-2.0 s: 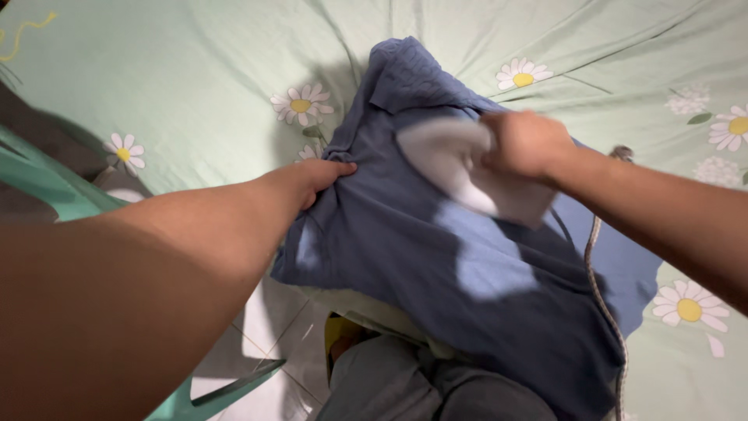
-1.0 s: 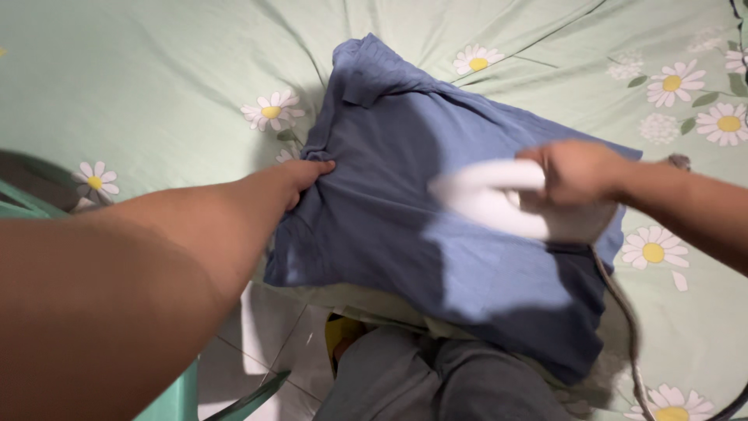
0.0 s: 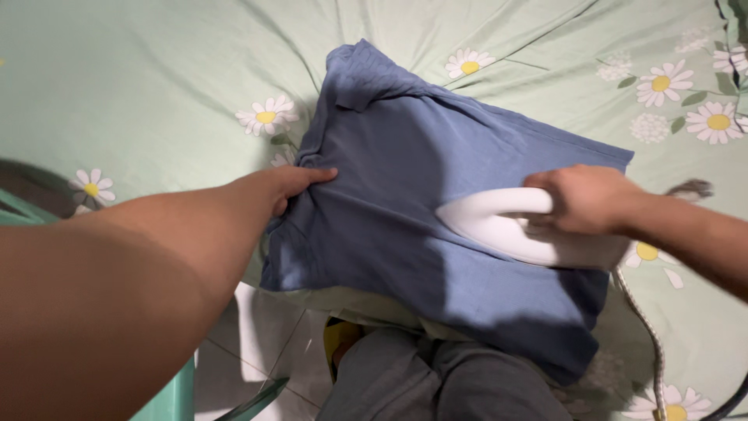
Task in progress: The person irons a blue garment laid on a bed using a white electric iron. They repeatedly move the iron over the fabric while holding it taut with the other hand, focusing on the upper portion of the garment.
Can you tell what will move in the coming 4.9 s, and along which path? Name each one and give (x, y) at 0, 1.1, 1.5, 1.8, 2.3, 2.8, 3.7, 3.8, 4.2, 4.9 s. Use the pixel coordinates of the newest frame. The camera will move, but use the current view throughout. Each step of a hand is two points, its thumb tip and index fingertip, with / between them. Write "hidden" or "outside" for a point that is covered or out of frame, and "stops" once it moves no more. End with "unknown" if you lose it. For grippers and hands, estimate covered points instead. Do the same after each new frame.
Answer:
white electric iron: (532, 229) (462, 197) (539, 211) (544, 197) (543, 173) (529, 171) (429, 176) (423, 143) (398, 154) (433, 128)
blue shirt: (435, 220) (432, 216) (430, 216) (433, 213) (431, 213) (429, 212) (434, 217) (434, 210) (428, 200) (433, 195)
left hand: (336, 172)/(311, 187) (331, 166)/(313, 184) (330, 168)/(311, 184) (330, 167)/(310, 184) (330, 170)/(308, 181) (327, 168)/(311, 181) (293, 163)/(294, 174) (292, 159)/(293, 171) (287, 155)/(296, 171) (310, 156)/(294, 160)
right hand: (529, 231)/(523, 204) (459, 186)/(461, 169) (541, 211)/(535, 183) (540, 197)/(532, 169) (537, 166)/(543, 150) (523, 166)/(531, 145) (430, 169)/(422, 139) (416, 136)/(420, 113) (398, 146)/(390, 122) (431, 122)/(431, 91)

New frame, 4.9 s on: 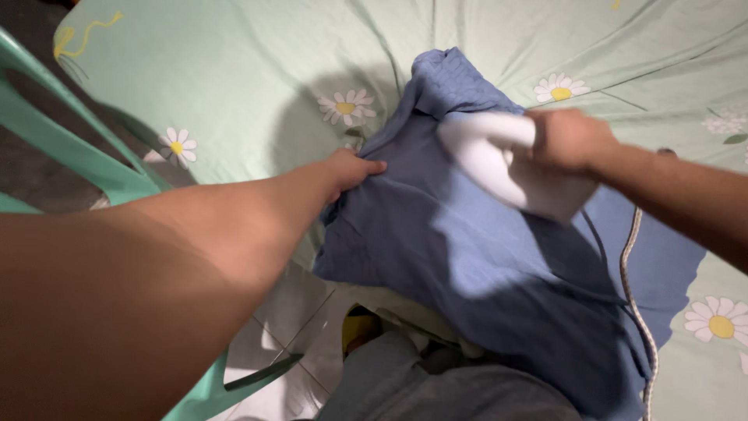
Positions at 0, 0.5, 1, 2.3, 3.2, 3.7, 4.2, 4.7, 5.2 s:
white electric iron: (518, 166) (535, 192) (595, 249) (614, 217) (596, 240) (587, 285) (559, 298) (510, 265) (542, 273)
blue shirt: (497, 234) (494, 236) (479, 245) (489, 252) (497, 242) (499, 243) (500, 232) (515, 218) (518, 225)
left hand: (385, 163)/(366, 163) (382, 180)/(362, 176) (374, 183)/(352, 179) (470, 133)/(462, 118) (431, 178)/(435, 142) (401, 195)/(380, 145) (372, 205)/(362, 191) (374, 226)/(354, 230) (359, 223)/(336, 221)
right hand: (518, 159)/(526, 129) (544, 184)/(541, 163) (604, 250)/(592, 225) (616, 207)/(632, 186) (610, 236)/(600, 212) (607, 290)/(590, 262) (571, 302)/(553, 272) (518, 267)/(512, 237) (547, 265)/(541, 240)

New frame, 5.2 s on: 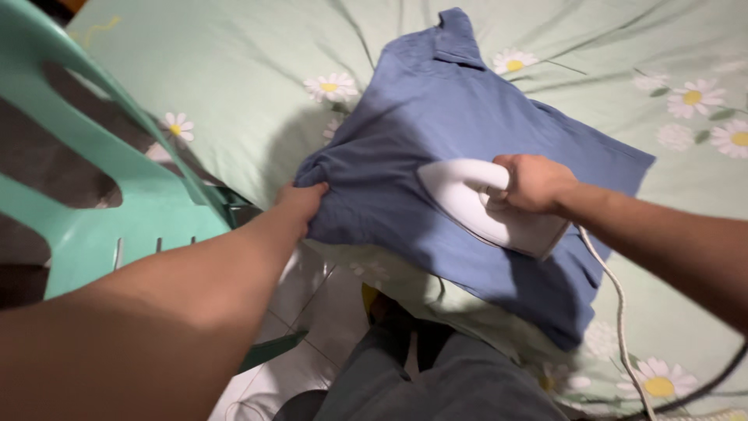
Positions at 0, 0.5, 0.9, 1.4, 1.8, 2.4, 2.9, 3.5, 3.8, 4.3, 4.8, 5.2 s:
white electric iron: (493, 207) (478, 235) (514, 237) (463, 218) (520, 252) (500, 239) (522, 235) (509, 221) (483, 203) (514, 215) (488, 218) (476, 179)
blue shirt: (473, 170) (471, 180) (475, 182) (472, 180) (470, 183) (475, 187) (472, 181) (472, 185) (478, 196) (473, 204) (473, 199) (476, 189)
left hand: (329, 181)/(308, 184) (327, 188)/(329, 194) (356, 198)/(334, 198) (351, 186)/(332, 191) (348, 186)/(331, 191) (352, 183)/(327, 187) (395, 179)/(404, 158) (359, 180)/(352, 165) (363, 186)/(352, 178) (360, 186)/(348, 182) (357, 180)/(351, 180) (359, 177)/(354, 178)
right hand: (496, 198)/(491, 179) (477, 235)/(476, 215) (516, 233)/(521, 201) (463, 213)/(464, 189) (518, 246)/(517, 223) (510, 236)/(499, 210) (536, 231)/(524, 212) (512, 218)/(502, 192) (485, 195)/(481, 167) (512, 207)/(516, 185) (500, 213)/(488, 193) (484, 180)/(476, 161)

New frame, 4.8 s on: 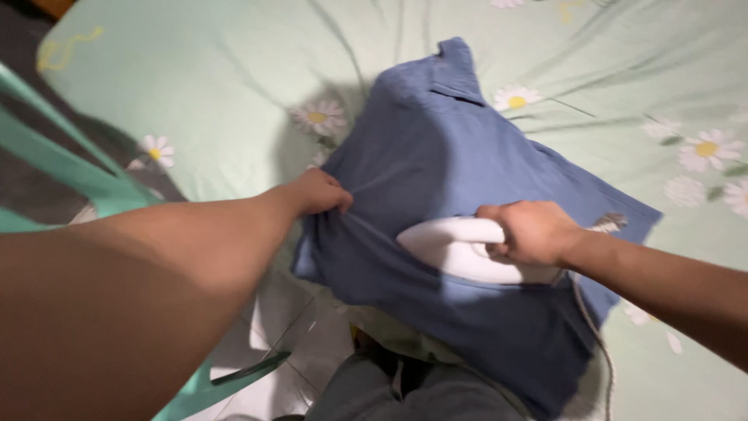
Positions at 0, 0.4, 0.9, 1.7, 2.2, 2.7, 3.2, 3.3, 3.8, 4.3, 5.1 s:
white electric iron: (479, 251) (467, 210) (488, 206) (516, 245) (543, 229) (511, 219) (576, 233) (573, 231) (563, 234) (539, 219) (470, 217)
left hand: (345, 207)/(340, 206) (348, 205)/(342, 204) (347, 204)/(341, 203) (347, 199)/(341, 200) (351, 202)/(345, 200) (352, 203)/(345, 200) (353, 200)/(347, 200) (350, 197)/(344, 197) (352, 193)/(347, 193) (350, 186)/(344, 184) (325, 166)/(323, 166)
right hand: (492, 247)/(480, 225) (476, 213)/(468, 191) (488, 205)/(488, 187) (523, 244)/(519, 227) (543, 230)/(544, 205) (505, 218)/(508, 197) (573, 226)/(579, 207) (570, 226)/(574, 207) (560, 225)/(565, 205) (537, 214)/(541, 190) (477, 210)/(466, 188)

